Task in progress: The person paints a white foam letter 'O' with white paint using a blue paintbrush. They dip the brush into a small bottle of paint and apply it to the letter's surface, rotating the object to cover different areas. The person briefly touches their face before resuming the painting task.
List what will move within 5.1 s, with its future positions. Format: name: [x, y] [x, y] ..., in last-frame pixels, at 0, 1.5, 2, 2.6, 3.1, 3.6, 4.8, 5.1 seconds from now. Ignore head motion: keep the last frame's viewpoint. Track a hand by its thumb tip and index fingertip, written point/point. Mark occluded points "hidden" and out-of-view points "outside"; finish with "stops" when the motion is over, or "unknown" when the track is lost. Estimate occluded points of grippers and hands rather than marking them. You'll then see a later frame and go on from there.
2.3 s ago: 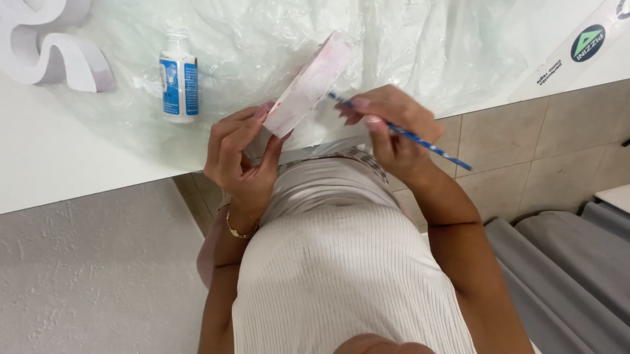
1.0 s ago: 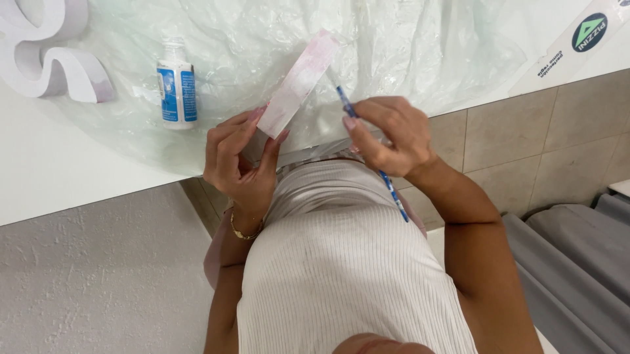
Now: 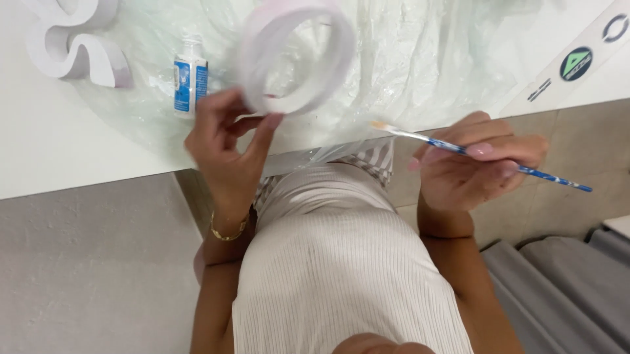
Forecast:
white foam letter O: [297, 56] [320, 56] [320, 56] [320, 56] [300, 63] [328, 109] [356, 119] [353, 114]
blue paintbrush: [480, 155] [384, 113] [435, 77] [480, 94] [512, 119] [419, 93] [428, 78] [431, 70]
small white paint bottle with blue label: [190, 79] [227, 128] [201, 94] [203, 103] stops
left hand: [278, 113]/[246, 96] [234, 133]/[209, 122] [211, 96]/[187, 89] [292, 59]/[264, 12] [258, 90]/[241, 53] [284, 129]/[271, 76] [300, 147]/[296, 91] [299, 143]/[292, 87]
right hand: [514, 168]/[478, 154] [364, 108]/[339, 110] [451, 68]/[432, 72] [499, 95]/[483, 90] [541, 123]/[521, 119] [440, 87]/[426, 80] [444, 78]/[435, 69] [456, 78]/[441, 66]

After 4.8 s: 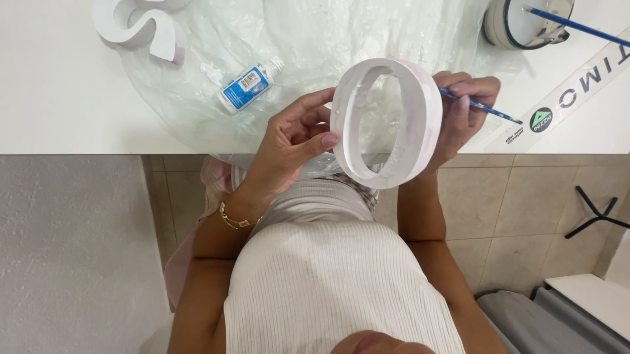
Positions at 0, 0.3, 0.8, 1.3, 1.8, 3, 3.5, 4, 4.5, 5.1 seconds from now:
white foam letter O: [386, 123] [384, 118] [380, 119] [379, 121] [374, 120] [361, 122] [366, 134] [371, 139] stops
blue paintbrush: [453, 95] [454, 90] [413, 143] [447, 136] [454, 158] [438, 137] [457, 138] [456, 113] [454, 121] [461, 118]
left hand: [333, 139]/[336, 91] [333, 135]/[333, 86] [330, 139]/[330, 92] [330, 139]/[329, 92] [330, 136]/[326, 89] [318, 139]/[310, 90] [321, 144]/[316, 100] [326, 147]/[322, 104] stops
right hand: [467, 96]/[459, 89] [475, 99]/[463, 88] [417, 161]/[391, 140] [460, 142]/[438, 133] [453, 157]/[428, 154] [441, 135]/[418, 136] [437, 137]/[416, 142] [432, 112]/[415, 131] [428, 119]/[413, 134] [439, 115]/[418, 127]

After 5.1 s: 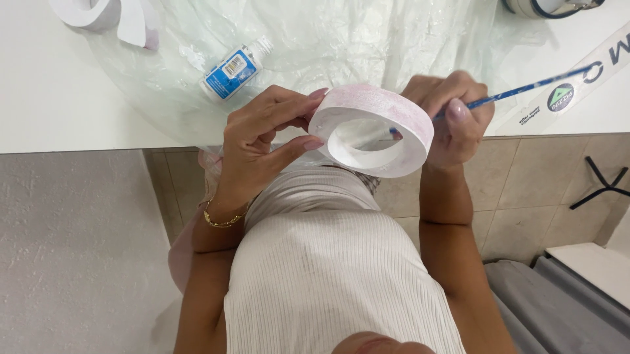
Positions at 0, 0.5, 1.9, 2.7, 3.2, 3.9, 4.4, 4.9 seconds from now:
white foam letter O: [371, 131] [372, 132] [379, 143] [376, 134] [379, 106] [385, 102] stops
blue paintbrush: [472, 105] [474, 111] [444, 98] [460, 92] [469, 105] [459, 101] [435, 131] [470, 107]
left hand: [322, 140]/[315, 97] [323, 142]/[317, 99] [336, 149]/[337, 114] [330, 138]/[331, 89] [332, 124]/[324, 68] [339, 130]/[332, 72] stops
right hand: [448, 103]/[424, 115] [446, 107]/[430, 130] [409, 105]/[392, 123] [435, 88]/[416, 100] [459, 94]/[431, 100] [466, 95]/[445, 96] [432, 112]/[424, 114] [490, 107]/[456, 97]

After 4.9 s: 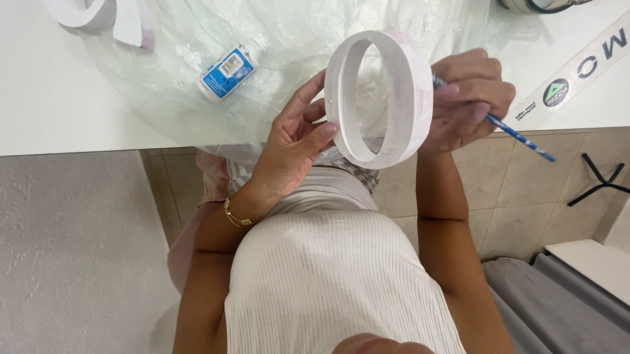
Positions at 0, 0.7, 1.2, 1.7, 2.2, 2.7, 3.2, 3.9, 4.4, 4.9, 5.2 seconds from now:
white foam letter O: [379, 99] [381, 103] [383, 107] [381, 105] [366, 75] [370, 58] [379, 77] [384, 59] [380, 51] [356, 26] [292, 24]
blue paintbrush: [467, 102] [434, 129] [472, 132] [482, 119] [456, 163] [444, 141] [474, 103] [452, 90] [433, 92] [556, 140] [539, 109]
left hand: [333, 127]/[327, 73] [334, 128]/[328, 74] [336, 130]/[329, 76] [339, 133]/[322, 72] [317, 97]/[339, 87] [323, 82]/[341, 49] [330, 115]/[317, 46] [340, 119]/[329, 54] [336, 113]/[331, 52] [322, 82]/[262, 26] [278, 27]/[284, 18]
right hand: [486, 102]/[452, 93] [438, 131]/[415, 121] [479, 124]/[442, 122] [473, 111]/[445, 130] [456, 168]/[442, 157] [440, 141]/[432, 125] [496, 113]/[495, 109] [452, 79]/[461, 88] [439, 80]/[449, 99] [562, 161]/[572, 167] [562, 129]/[549, 115]

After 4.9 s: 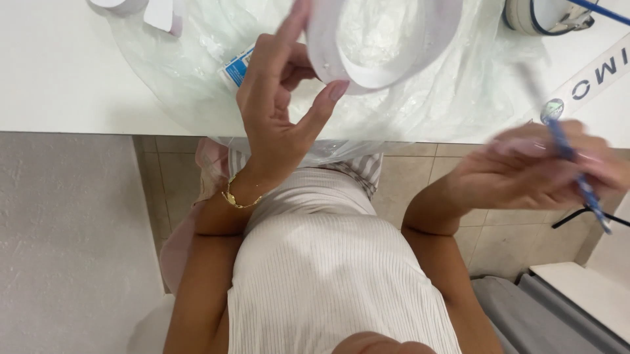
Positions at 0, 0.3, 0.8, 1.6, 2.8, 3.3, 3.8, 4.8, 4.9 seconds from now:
white foam letter O: [384, 25] [328, 15] hidden hidden hidden hidden hidden outside outside
blue paintbrush: [563, 146] [552, 112] [515, 89] [455, 61] [472, 45] [459, 42] [463, 45] [577, 130] [599, 131]
left hand: [344, 78]/[297, 15] [312, 17]/[323, 7] outside/[365, 17] outside/[390, 6] outside outside outside outside outside
right hand: [569, 166]/[578, 171] [574, 131]/[562, 118] [522, 88]/[520, 82] [454, 35]/[438, 36] [472, 25]/[459, 19] [466, 24]/[454, 21] [467, 25]/[455, 19] [592, 140]/[598, 140] [621, 147]/[611, 141]

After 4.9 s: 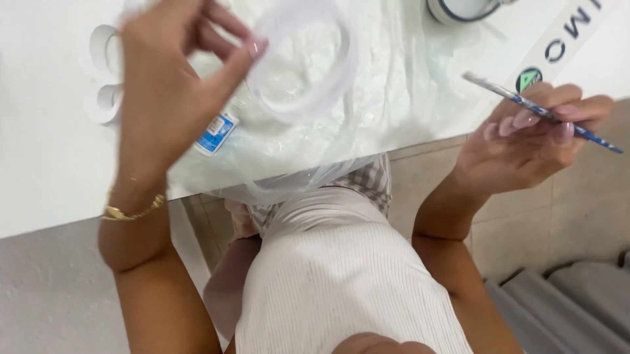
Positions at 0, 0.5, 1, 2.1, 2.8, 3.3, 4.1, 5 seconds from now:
white foam letter O: [301, 59] [308, 115] stops
blue paintbrush: [542, 113] [491, 82] [399, 98] [441, 92] [427, 70] [420, 97] [404, 136] [462, 107]
left hand: [262, 38]/[240, 40] [270, 128]/[247, 105] [230, 141]/[208, 124] [266, 152]/[264, 148] [337, 156]/[282, 130] [326, 163]/[300, 138] [323, 160]/[249, 137] [285, 153]/[259, 135]
right hand: [569, 124]/[558, 120] [508, 83]/[503, 84] [406, 90]/[399, 93] [459, 88]/[450, 95] [443, 66]/[433, 67] [385, 127]/[390, 128] [354, 170]/[385, 135] [431, 149]/[440, 122]

